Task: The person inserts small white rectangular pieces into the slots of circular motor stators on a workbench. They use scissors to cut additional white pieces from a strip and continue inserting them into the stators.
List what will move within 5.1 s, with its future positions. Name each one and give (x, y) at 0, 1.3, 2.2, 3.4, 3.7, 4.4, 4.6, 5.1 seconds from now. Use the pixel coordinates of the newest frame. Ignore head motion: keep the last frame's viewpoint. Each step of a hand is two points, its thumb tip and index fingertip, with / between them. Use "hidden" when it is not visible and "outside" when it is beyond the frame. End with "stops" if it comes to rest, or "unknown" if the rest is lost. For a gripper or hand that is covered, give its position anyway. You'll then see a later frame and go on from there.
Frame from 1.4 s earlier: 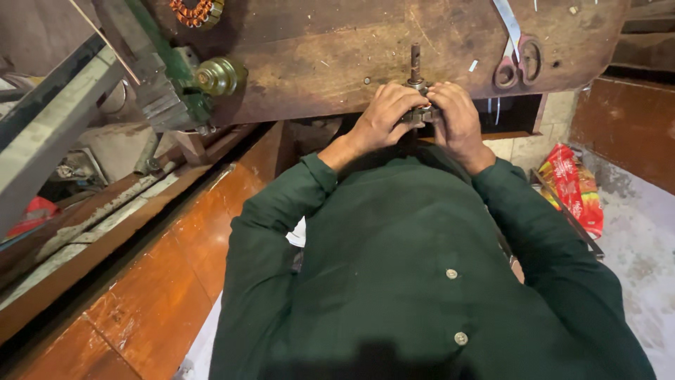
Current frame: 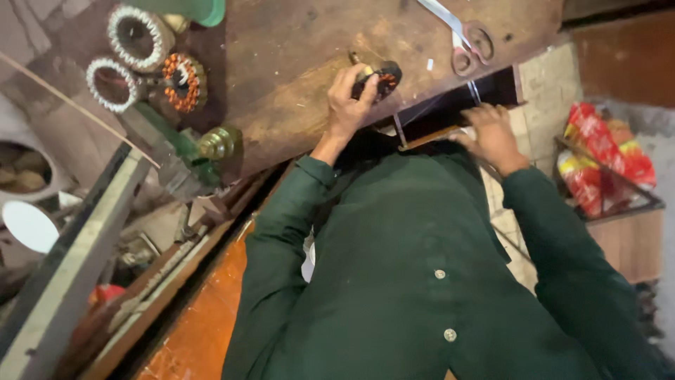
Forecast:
copper-wound stator with shaft: (378, 81) (338, 126) hidden hidden hidden hidden hidden hidden
wooden drawer: (456, 110) (456, 137) stops
green plastic bag: hidden (489, 120) (445, 107) (433, 151) (438, 150) stops
left hand: (375, 78)/(365, 66) (381, 235)/(366, 232) (404, 247)/(391, 238) (385, 244)/(376, 238) (397, 224)/(389, 217) (389, 250)/(381, 245) stops
right hand: (456, 136)/(465, 115) (502, 149)/(512, 128) (439, 139)/(458, 106) (431, 138)/(427, 133) (437, 110)/(434, 118) (438, 113)/(433, 100) (439, 116)/(423, 98) (445, 107)/(435, 99)

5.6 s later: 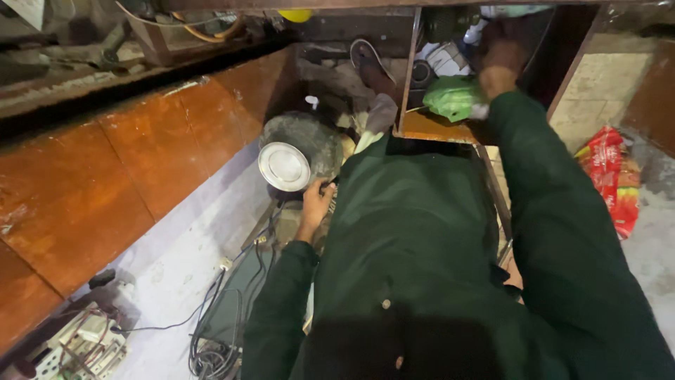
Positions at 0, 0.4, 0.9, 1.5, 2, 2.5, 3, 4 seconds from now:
wooden drawer: (487, 76) (487, 76) (487, 76) (487, 76) (487, 76) (487, 76) (487, 76) (454, 73)
left hand: (333, 185)/(327, 179) (338, 182)/(332, 176) (335, 181)/(330, 176) (366, 151)/(362, 142) (340, 164)/(335, 159) (332, 175)/(328, 170) (324, 176)/(320, 173) (351, 213)/(347, 210)
right hand: (484, 47)/(490, 43) (469, 44)/(478, 24) (458, 53)/(465, 46) (479, 52)/(481, 54) (433, 43)/(429, 0) (420, 45)/(427, 33) (441, 4)/outside (423, 147)/(418, 138)

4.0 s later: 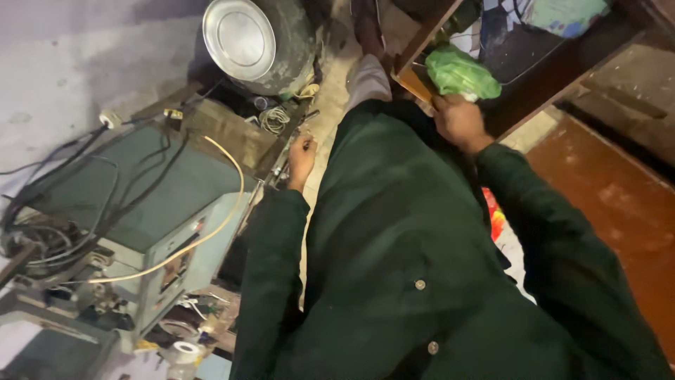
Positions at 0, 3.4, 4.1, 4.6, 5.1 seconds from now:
wooden drawer: (506, 58) (487, 73) stops
left hand: (317, 139)/(313, 133) (321, 150)/(318, 146) (337, 134)/(335, 129) (370, 122)/(367, 116) (368, 124)/(366, 119)

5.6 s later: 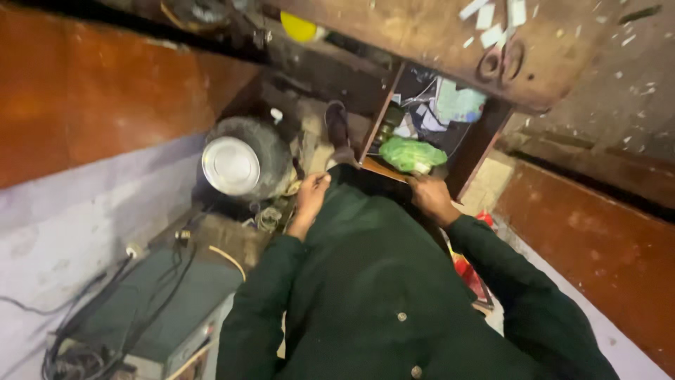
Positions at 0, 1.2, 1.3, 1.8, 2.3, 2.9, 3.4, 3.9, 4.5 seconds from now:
scissors with reddish handles: (504, 44) (504, 44) (504, 44) (504, 44) (504, 44) (504, 44) (504, 44) (504, 44) outside
white paper piece: (491, 37) (445, 69) (454, 66) (460, 51) (453, 48) (453, 21) (454, 20) (463, 11) (413, 3)
left hand: (327, 177)/(327, 174) (455, 42)/(462, 37) (471, 46)/(477, 42) (500, 30)/(503, 24) outside outside outside outside outside
right hand: (416, 190)/(410, 176) (474, 52)/(477, 38) (494, 56)/(490, 44) (486, 77)/(483, 74) (518, 3)/outside outside outside outside (475, 3)/outside

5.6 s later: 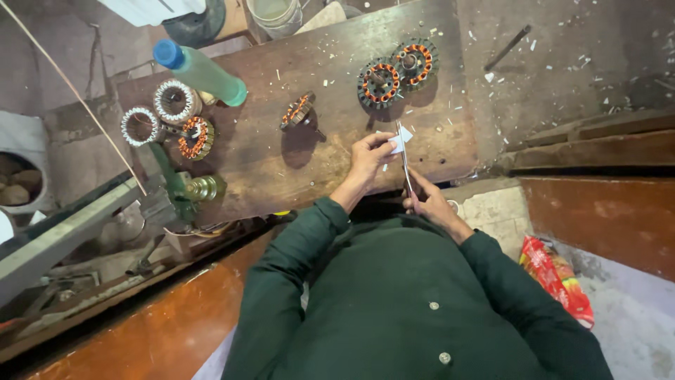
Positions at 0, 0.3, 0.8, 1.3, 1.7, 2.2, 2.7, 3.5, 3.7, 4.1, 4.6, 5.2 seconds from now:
scissors with reddish handles: (406, 169) (409, 172) (429, 173) (416, 179) (414, 177) (416, 174) (407, 183) (404, 183) (404, 182) (404, 183) (404, 184) (429, 167)
white paper piece: (397, 144) (401, 146) (400, 153) (407, 147) (410, 150) (403, 149) (403, 160) (403, 163) (403, 164) (403, 164) (402, 164) (404, 180)
left hand: (392, 144)/(394, 136) (397, 146)/(398, 138) (399, 150)/(401, 143) (405, 147)/(406, 137) (408, 149)/(409, 140) (404, 151)/(406, 141) (398, 160)/(399, 154) (397, 164)/(397, 158) (397, 165)/(398, 159) (397, 164)/(397, 159) (396, 165)/(396, 160) (402, 178)/(405, 168)
right hand: (406, 200)/(407, 169) (409, 203)/(412, 169) (424, 201)/(433, 169) (416, 208)/(422, 172) (415, 202)/(420, 166) (412, 206)/(422, 169) (403, 213)/(408, 177) (400, 214)/(403, 176) (399, 215)/(403, 177) (400, 214)/(403, 177) (400, 214)/(403, 177) (411, 195)/(422, 169)

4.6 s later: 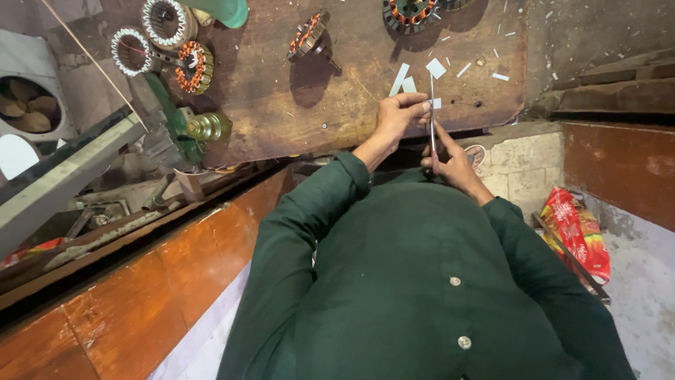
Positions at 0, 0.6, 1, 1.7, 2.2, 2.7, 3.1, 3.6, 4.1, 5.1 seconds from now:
scissors with reddish handles: (432, 127) (466, 107) (483, 89) (498, 87) (489, 80) (492, 78) (504, 81) (498, 82) (463, 128) (501, 113)
white paper piece: (433, 103) (432, 123) (443, 113) (459, 109) (456, 115) (449, 115) (455, 118) (456, 125) (463, 89) (435, 94)
left hand: (426, 105)/(427, 98) (431, 121)/(435, 109) (439, 110)/(443, 98) (444, 119)/(440, 86) (441, 123)/(441, 118) (441, 109)/(444, 107) (449, 118)/(455, 113) (452, 124)/(458, 117) (456, 93)/(460, 86) (438, 108)/(434, 85)
right hand: (423, 164)/(433, 120) (439, 143)/(456, 111) (452, 117)/(476, 92) (464, 109)/(489, 88) (461, 116)/(485, 87) (460, 114)/(487, 85) (465, 121)/(491, 85) (464, 125)/(493, 86) (437, 166)/(464, 112) (467, 143)/(490, 115)

